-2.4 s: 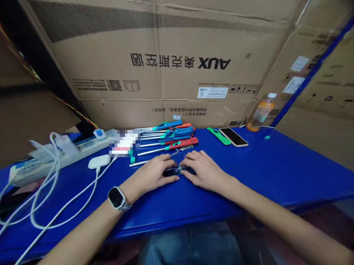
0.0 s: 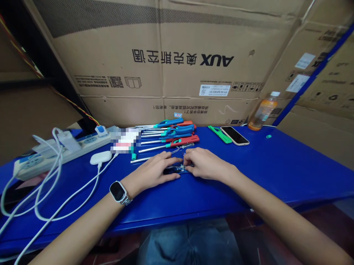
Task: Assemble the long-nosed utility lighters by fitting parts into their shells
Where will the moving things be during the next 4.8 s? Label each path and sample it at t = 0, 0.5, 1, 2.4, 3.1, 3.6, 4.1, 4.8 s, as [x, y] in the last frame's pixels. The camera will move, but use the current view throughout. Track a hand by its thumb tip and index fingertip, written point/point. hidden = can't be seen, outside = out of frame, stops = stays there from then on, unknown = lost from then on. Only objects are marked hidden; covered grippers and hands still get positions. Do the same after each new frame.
left hand: [180, 175]/[182, 162] [180, 176]/[182, 163] [180, 176]/[178, 166] [180, 176]/[183, 165] [179, 176]/[183, 164] [180, 175]/[185, 168] [180, 175]/[183, 162] [179, 166]/[177, 165]
right hand: [189, 167]/[187, 167] [188, 168]/[186, 167] [188, 167]/[187, 166] [186, 167]/[183, 166] [194, 165]/[193, 168] [194, 174]/[196, 175] [186, 168]/[185, 167] [186, 165]/[185, 163]

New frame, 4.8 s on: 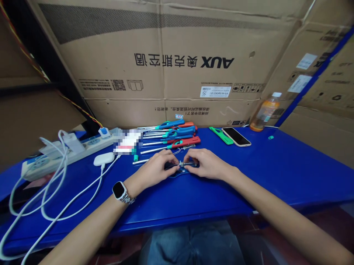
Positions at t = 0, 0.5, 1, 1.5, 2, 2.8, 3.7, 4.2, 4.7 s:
left hand: [180, 167]/[179, 167] [182, 177]/[180, 166] [181, 177]/[180, 168] [183, 169]/[181, 171] [184, 171]/[184, 170] [184, 169]/[183, 171] [185, 179]/[184, 169] stops

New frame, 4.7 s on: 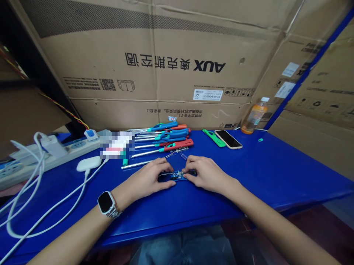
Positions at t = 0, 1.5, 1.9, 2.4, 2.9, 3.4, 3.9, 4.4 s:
left hand: [175, 182]/[175, 174] [177, 181]/[183, 174] [176, 181]/[184, 171] [171, 184]/[175, 169] [158, 178]/[159, 171] [155, 158]/[157, 162] [160, 150]/[164, 149] [171, 149]/[171, 147]
right hand: [185, 174]/[183, 173] [194, 173]/[189, 175] [191, 175]/[189, 175] [177, 169]/[175, 167] [172, 156]/[172, 157] [173, 148]/[168, 145] [175, 145]/[174, 141] [175, 142]/[173, 142]

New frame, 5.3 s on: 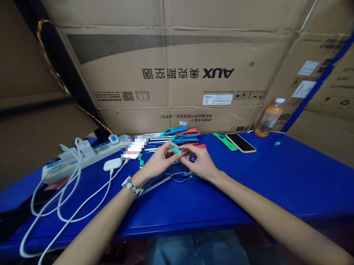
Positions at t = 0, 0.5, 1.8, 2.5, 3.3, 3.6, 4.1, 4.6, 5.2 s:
small green trigger piece: [176, 149] [179, 153] [180, 176] [180, 176] [185, 174] [185, 174] [185, 174] [185, 173] [186, 170]
left hand: [184, 154]/[179, 152] [183, 150]/[180, 154] [176, 172]/[177, 177] [174, 173]/[176, 178] [174, 179]/[177, 175] [170, 176]/[177, 175] [174, 170]/[174, 174] [177, 179]/[179, 182] [178, 178]/[180, 181]
right hand: [180, 157]/[178, 149] [179, 159]/[179, 153] [191, 181]/[189, 180] [192, 180]/[187, 179] [184, 175]/[184, 173] [184, 175]/[182, 175] [185, 175]/[182, 175] [185, 175]/[183, 174] [186, 171]/[186, 170]

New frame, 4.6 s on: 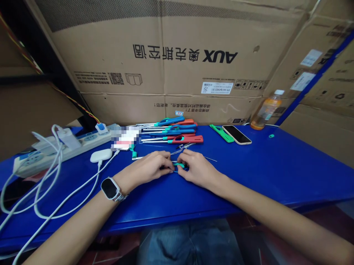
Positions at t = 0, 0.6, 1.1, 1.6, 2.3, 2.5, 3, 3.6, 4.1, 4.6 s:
left hand: [172, 170]/[174, 174] [173, 169]/[175, 172] [174, 169]/[175, 173] [173, 162]/[175, 158] [171, 163]/[170, 168] [170, 163]/[171, 166] [169, 167]/[168, 171] [171, 166]/[171, 168] [165, 167]/[169, 168] [163, 167]/[167, 168]
right hand: [180, 167]/[179, 166] [182, 163]/[182, 162] [181, 165]/[183, 167] [188, 161]/[181, 158] [186, 159]/[182, 163] [186, 160]/[183, 163] [186, 160]/[181, 160] [181, 167]/[180, 167] [181, 167]/[181, 167] [177, 166]/[174, 166]

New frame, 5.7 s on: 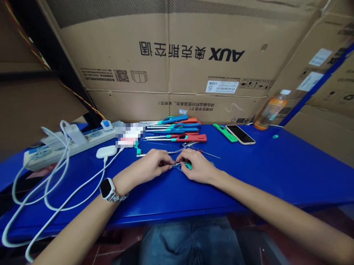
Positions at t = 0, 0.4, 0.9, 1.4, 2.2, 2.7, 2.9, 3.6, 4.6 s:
open blue lighter body with metal nozzle: [181, 166] [181, 167] [178, 166] [188, 166] [188, 166] [188, 166] [188, 166] [188, 166] [186, 167]
blue lighter shell cover: hidden hidden hidden hidden hidden hidden hidden [185, 145] [189, 165]
left hand: [172, 166]/[176, 169] [171, 165]/[174, 170] [171, 165]/[170, 167] [174, 160]/[173, 159] [176, 153]/[176, 156] [154, 151]/[156, 153] [163, 141]/[165, 142] [178, 147]/[180, 136] [170, 166]/[171, 164]
right hand: [182, 164]/[177, 165] [178, 165]/[178, 167] [177, 161]/[175, 166] [193, 144]/[188, 145] [192, 161]/[191, 157] [173, 141]/[169, 140] [176, 135]/[175, 133] [198, 141]/[193, 139] [196, 169]/[196, 162]

